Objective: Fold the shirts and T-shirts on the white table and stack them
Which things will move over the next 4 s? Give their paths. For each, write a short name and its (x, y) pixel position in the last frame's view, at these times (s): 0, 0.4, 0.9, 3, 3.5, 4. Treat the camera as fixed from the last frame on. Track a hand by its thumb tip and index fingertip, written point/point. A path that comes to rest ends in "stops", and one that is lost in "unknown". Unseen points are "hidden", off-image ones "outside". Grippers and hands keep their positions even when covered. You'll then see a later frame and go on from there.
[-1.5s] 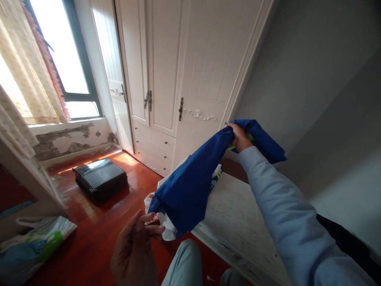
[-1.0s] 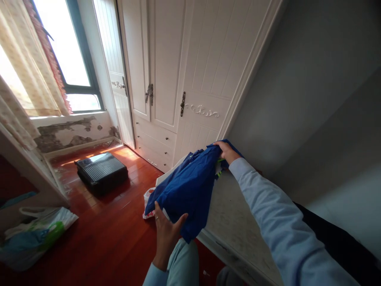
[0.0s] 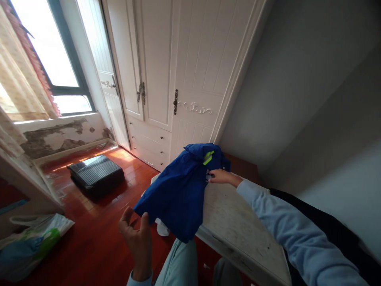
blue shirt with reflective stripe: (182, 187) (198, 219) stops
black shirt: (327, 230) (327, 230) (327, 230) (202, 175) (179, 187) (218, 187)
left hand: (145, 210)/(129, 207) (199, 216)/(189, 204) (250, 256)/(245, 241) (155, 210)/(144, 198) (155, 210)/(146, 205) (196, 213)/(187, 202)
right hand: (209, 182)/(208, 177) (273, 224)/(266, 211) outside unknown

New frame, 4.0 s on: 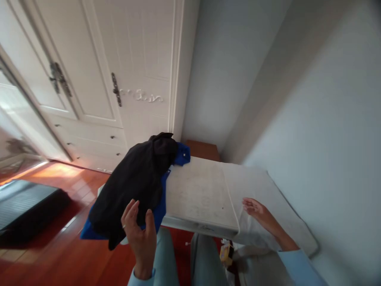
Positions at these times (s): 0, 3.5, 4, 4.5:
white T-shirt with red logo: (262, 203) (94, 179) (111, 188) (130, 166)
right hand: (245, 206)/(242, 201) (201, 44)/(199, 41) (163, 81)/(167, 85) (157, 75)/(160, 76)

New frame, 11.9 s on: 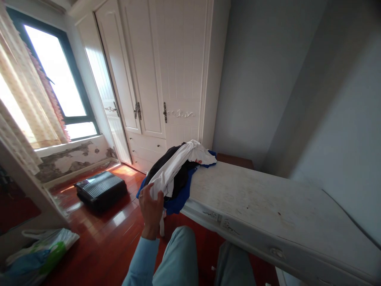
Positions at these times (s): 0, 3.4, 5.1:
white T-shirt with red logo: (176, 164) (265, 270) (248, 206)
left hand: (160, 190)/(154, 184) (202, 221)/(204, 214) (221, 176)/(219, 165)

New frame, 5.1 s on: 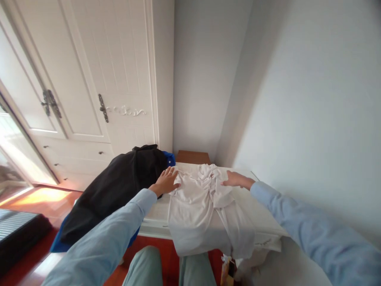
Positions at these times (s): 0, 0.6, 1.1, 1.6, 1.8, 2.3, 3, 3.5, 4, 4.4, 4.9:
white T-shirt with red logo: (205, 208) (200, 207) (198, 209) (201, 208) (201, 207) (196, 205) (202, 201) (200, 207) (201, 207) (204, 212) (202, 208)
left hand: (179, 184)/(177, 171) (154, 162)/(156, 159) (188, 187)/(186, 178) (189, 178)/(187, 176) (189, 174)/(187, 171) (186, 175)/(183, 168) (196, 179)/(196, 171) (202, 193)/(198, 183) (203, 193)/(199, 182) (204, 193)/(199, 182) (201, 196)/(199, 183)
right hand: (221, 184)/(224, 175) (245, 174)/(249, 175) (231, 193)/(228, 191) (226, 177)/(221, 173) (217, 178)/(218, 177) (222, 176)/(220, 171) (232, 191)/(232, 199) (235, 249)/(234, 251) unknown

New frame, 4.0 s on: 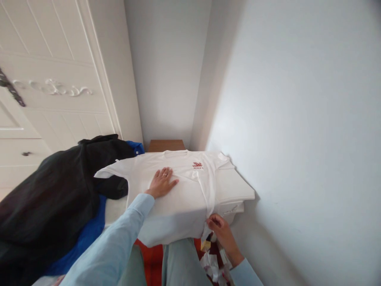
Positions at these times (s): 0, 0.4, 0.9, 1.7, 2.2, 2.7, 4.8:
left hand: (177, 180)/(172, 170) (177, 180)/(173, 170) (175, 183)/(173, 171) (156, 188)/(151, 178) (156, 183)/(151, 176) (159, 179)/(157, 171) (162, 178)/(158, 170)

